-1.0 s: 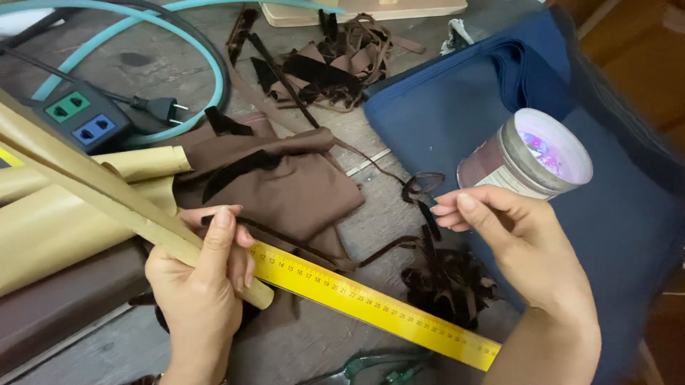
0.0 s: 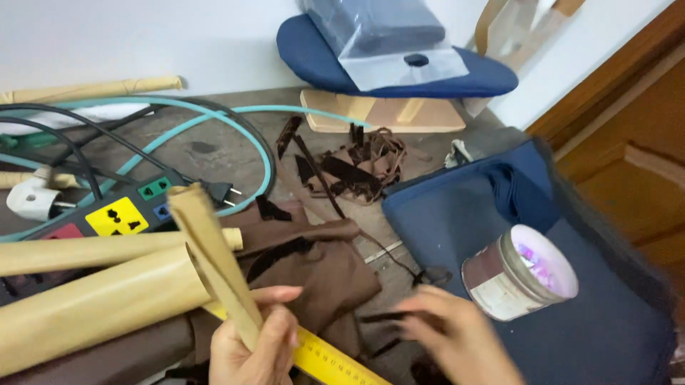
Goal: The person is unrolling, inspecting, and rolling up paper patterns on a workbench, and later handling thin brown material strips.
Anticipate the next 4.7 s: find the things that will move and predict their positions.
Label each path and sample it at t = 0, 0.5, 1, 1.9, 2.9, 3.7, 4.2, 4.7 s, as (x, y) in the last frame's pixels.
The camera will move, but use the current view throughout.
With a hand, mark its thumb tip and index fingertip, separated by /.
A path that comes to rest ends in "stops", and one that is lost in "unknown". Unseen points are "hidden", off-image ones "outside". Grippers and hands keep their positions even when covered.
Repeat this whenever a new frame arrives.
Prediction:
thin rolled tan paper pattern: (230, 283) (221, 275) (230, 279) (192, 283) (269, 282) (325, 292) (322, 288) (316, 284)
dark brown velvet strip: (380, 340) hidden hidden (402, 341) (402, 341) hidden hidden hidden
brown fabric strip: (280, 166) (280, 166) (301, 162) (352, 289) (357, 264) (308, 270) (303, 275) (297, 277)
left hand: (284, 307)/(295, 293) (267, 294)/(286, 302) (278, 296)/(290, 300) (245, 290)/(265, 298) (259, 297)/(295, 267) (299, 308)/(312, 295) (298, 307)/(314, 287) (294, 310)/(304, 280)
right hand: (399, 324)/(390, 321) (354, 170)/(354, 161) (293, 163)/(294, 162) (451, 272)/(436, 269) (483, 262)/(456, 224) (318, 278)/(313, 273) (322, 285)/(303, 273) (320, 281)/(304, 250)

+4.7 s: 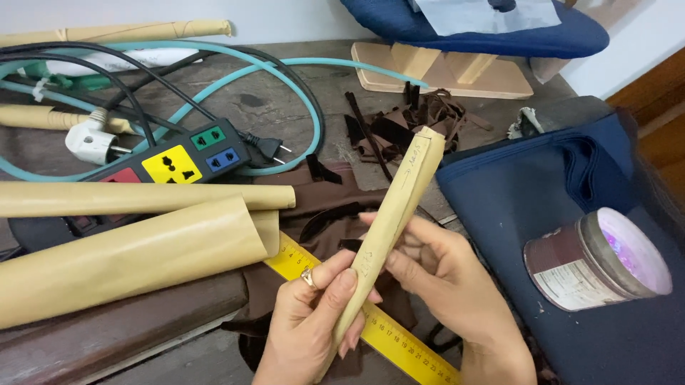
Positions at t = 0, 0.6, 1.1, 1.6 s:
thin rolled tan paper pattern: (374, 255) (376, 233) (359, 229) (330, 249)
brown fabric strip: (352, 246) (355, 248) (342, 241) (340, 261)
left hand: (349, 281)/(360, 250) (356, 275)/(363, 241) (358, 275)/(356, 251) (335, 270)/(335, 236)
right hand: (382, 253)/(361, 217) (400, 234)/(415, 212) (353, 247)/(345, 228) (367, 263)/(374, 267)

